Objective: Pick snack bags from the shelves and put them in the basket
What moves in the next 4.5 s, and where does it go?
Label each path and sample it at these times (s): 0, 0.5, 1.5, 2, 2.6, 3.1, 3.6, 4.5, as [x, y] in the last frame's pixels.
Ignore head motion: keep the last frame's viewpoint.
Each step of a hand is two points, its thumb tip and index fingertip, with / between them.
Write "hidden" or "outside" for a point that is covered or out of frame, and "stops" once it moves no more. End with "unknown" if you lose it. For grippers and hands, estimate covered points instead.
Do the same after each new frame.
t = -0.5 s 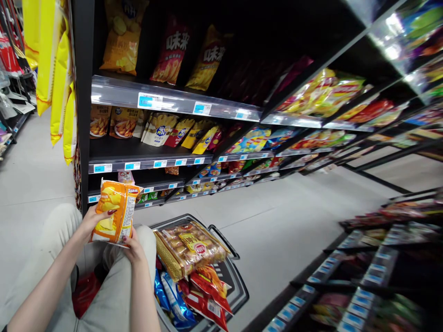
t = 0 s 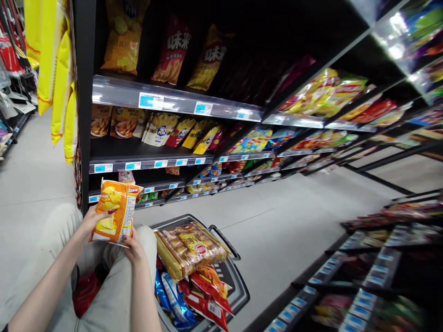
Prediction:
orange chip bag: [116, 213] [116, 214] [98, 218] [89, 221] [116, 212] [117, 212] [116, 212] [118, 217]
right hand: [121, 237]/[121, 219] [120, 238]/[121, 219] [147, 221]/[133, 216] [145, 220]/[133, 217] stops

